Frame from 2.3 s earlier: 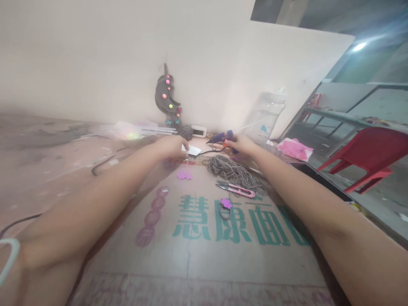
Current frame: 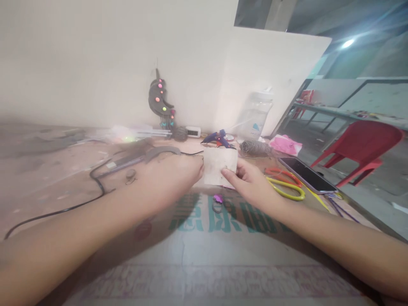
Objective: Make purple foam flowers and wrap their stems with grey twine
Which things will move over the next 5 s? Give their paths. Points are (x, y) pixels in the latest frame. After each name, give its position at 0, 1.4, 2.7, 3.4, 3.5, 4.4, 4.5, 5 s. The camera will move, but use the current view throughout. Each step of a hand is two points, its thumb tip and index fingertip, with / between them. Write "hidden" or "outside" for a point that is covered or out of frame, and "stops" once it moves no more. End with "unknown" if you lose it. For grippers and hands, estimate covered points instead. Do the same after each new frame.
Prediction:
white paper square: (219, 167) (254, 136) (189, 149) stops
right hand: (220, 169)/(219, 166) (250, 139)/(251, 137) (201, 148)/(200, 152) (206, 148)/(192, 142) (205, 150)/(191, 143) (222, 130)/(220, 133) (225, 127)/(223, 129) (208, 149)/(204, 143)

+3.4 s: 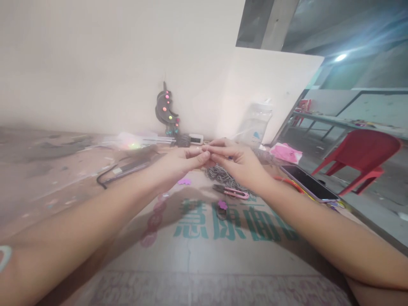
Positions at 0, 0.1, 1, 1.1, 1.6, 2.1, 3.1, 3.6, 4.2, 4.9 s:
left hand: (215, 154)/(219, 161) (215, 155)/(217, 157) (212, 165)/(212, 166) (212, 167)/(211, 167) (210, 153)/(204, 149) (214, 154)/(213, 147) (208, 149)/(204, 151) (210, 155)/(208, 158) (213, 153)/(211, 157) (215, 154)/(219, 163)
right hand: (211, 156)/(199, 151) (210, 158)/(197, 151) (226, 140)/(224, 142) (229, 137)/(227, 139) (213, 157)/(210, 152) (218, 158)/(210, 159) (204, 166)/(199, 167) (210, 157)/(205, 147) (212, 159)/(206, 150) (215, 157)/(221, 160)

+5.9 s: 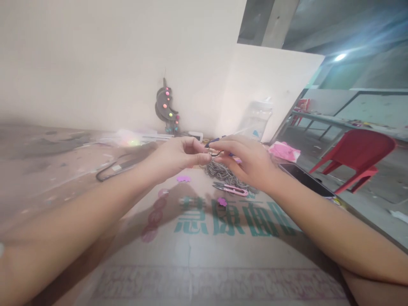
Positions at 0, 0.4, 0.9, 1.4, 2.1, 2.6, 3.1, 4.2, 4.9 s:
blue hot glue gun: (213, 141) (213, 141) (213, 141) (213, 141) (220, 142) (227, 137) (218, 142) stops
purple foam flower with twine loop: (222, 201) (222, 201) (222, 201) (222, 201) (222, 201) (222, 201) (222, 201) hidden (223, 193)
left hand: (214, 156)/(204, 157) (213, 152)/(213, 159) (218, 157)/(218, 141) (197, 156)/(196, 151) (186, 159)/(190, 158) (195, 160)/(200, 158) (203, 171)/(201, 174) (220, 197)/(225, 195) (217, 191)/(222, 184)

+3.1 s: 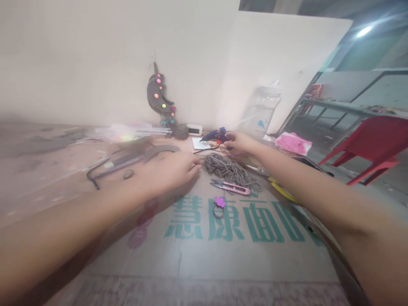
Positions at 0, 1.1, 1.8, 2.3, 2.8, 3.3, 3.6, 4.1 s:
purple foam flower with twine loop: (220, 202) hidden (220, 194) (221, 193) (218, 191) (216, 188) stops
left hand: (200, 168)/(199, 171) (216, 198)/(223, 195) (214, 191)/(219, 184) (218, 195)/(218, 195) (212, 190)/(210, 195) (210, 187)/(209, 192) stops
right hand: (224, 144)/(223, 141) (227, 188)/(220, 188) (219, 198)/(226, 202) (223, 194)/(226, 199) (227, 188)/(224, 186) (248, 158)/(245, 147) (230, 144)/(231, 132) (214, 140)/(219, 137)

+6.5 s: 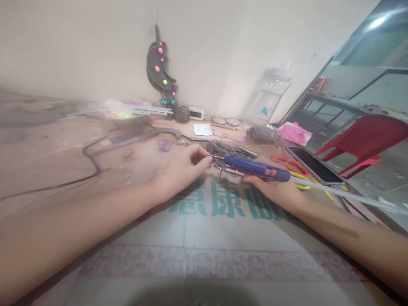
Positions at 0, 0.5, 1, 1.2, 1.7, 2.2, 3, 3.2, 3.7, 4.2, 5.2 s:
blue hot glue gun: (258, 168) (257, 169) (257, 168) (257, 168) (257, 167) (257, 167) (258, 167) (258, 167) (257, 168) (258, 165) (219, 121)
right hand: (241, 176)/(248, 175) (241, 175)/(249, 175) (241, 175)/(249, 175) (241, 175)/(249, 175) (242, 174)/(250, 173) (241, 175)/(250, 174) (242, 173)/(251, 173) (242, 173)/(251, 173) (240, 175)/(250, 174) (243, 173)/(251, 172) (217, 127)/(221, 128)

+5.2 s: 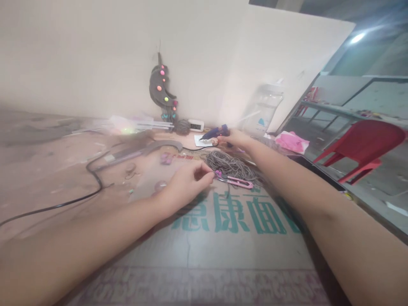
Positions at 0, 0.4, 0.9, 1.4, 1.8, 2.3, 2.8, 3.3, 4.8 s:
purple foam flower with twine loop: (218, 174) (217, 173) (215, 173) (220, 180) (221, 180) (224, 182) (223, 182) (223, 183) (221, 177)
left hand: (212, 175)/(210, 181) (212, 174)/(210, 179) (211, 175)/(210, 180) (217, 183)/(216, 187) (219, 181)/(219, 185) (224, 186)/(223, 185) (218, 184)/(221, 188) (222, 186)/(220, 190) (218, 177)/(219, 181)
right hand: (217, 139)/(220, 139) (234, 137)/(240, 142) (226, 181)/(225, 173) (223, 180)/(222, 182) (225, 175)/(224, 180) (223, 174)/(224, 179) (222, 176)/(223, 180) (222, 177)/(222, 181) (224, 175)/(215, 169)

